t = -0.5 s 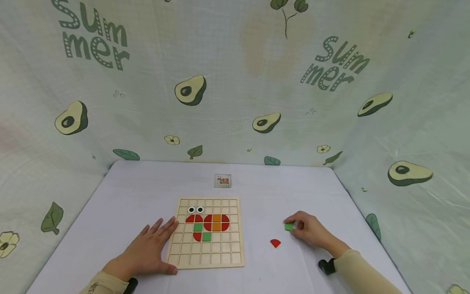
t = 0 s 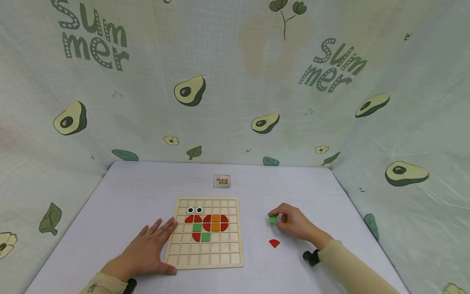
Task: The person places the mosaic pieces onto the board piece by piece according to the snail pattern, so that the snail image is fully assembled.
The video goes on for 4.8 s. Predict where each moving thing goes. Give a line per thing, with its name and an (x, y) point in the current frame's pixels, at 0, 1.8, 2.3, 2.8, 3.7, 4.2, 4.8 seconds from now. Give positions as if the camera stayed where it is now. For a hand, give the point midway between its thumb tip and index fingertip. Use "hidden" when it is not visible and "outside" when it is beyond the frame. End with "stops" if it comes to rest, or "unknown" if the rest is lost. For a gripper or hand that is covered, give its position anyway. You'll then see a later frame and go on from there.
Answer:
green square mosaic tile: (273, 220) (218, 235) stops
right hand: (274, 223) (218, 240) (216, 241) (226, 234) (263, 232) (274, 244) (275, 247)

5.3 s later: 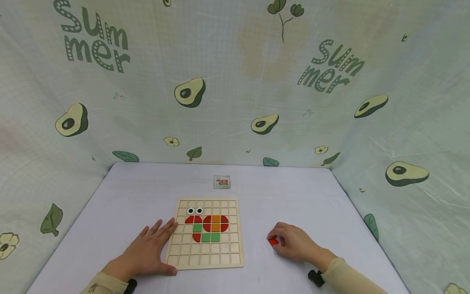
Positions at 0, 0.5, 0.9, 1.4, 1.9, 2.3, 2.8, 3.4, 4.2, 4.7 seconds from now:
red quarter-circle mosaic tile: (273, 242) (270, 236) (263, 230) (249, 229) (235, 231) (228, 234) (225, 235) stops
right hand: (274, 247) (269, 241) (262, 236) (248, 234) (233, 236) (226, 238) (224, 240) (224, 241) (229, 239) unknown

